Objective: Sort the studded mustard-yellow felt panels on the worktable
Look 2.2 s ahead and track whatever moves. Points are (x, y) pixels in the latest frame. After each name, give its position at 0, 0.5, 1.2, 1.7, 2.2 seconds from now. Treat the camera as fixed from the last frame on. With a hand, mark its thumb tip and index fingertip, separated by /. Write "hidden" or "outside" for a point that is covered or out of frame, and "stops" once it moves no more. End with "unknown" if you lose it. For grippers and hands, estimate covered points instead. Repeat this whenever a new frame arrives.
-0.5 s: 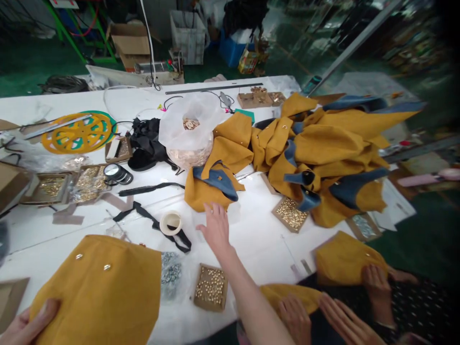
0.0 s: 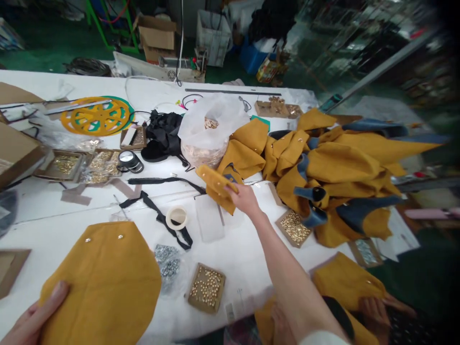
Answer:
blue-backed studded mustard felt panel: (218, 188) (207, 281) hidden hidden hidden
studded mustard felt panel: hidden (229, 189) (229, 189) (244, 175) (287, 243)
right hand: (227, 190)/(226, 189) (203, 258)/(205, 271) (204, 221)/(209, 210) (253, 183)/(250, 180) (298, 229)/(287, 230)

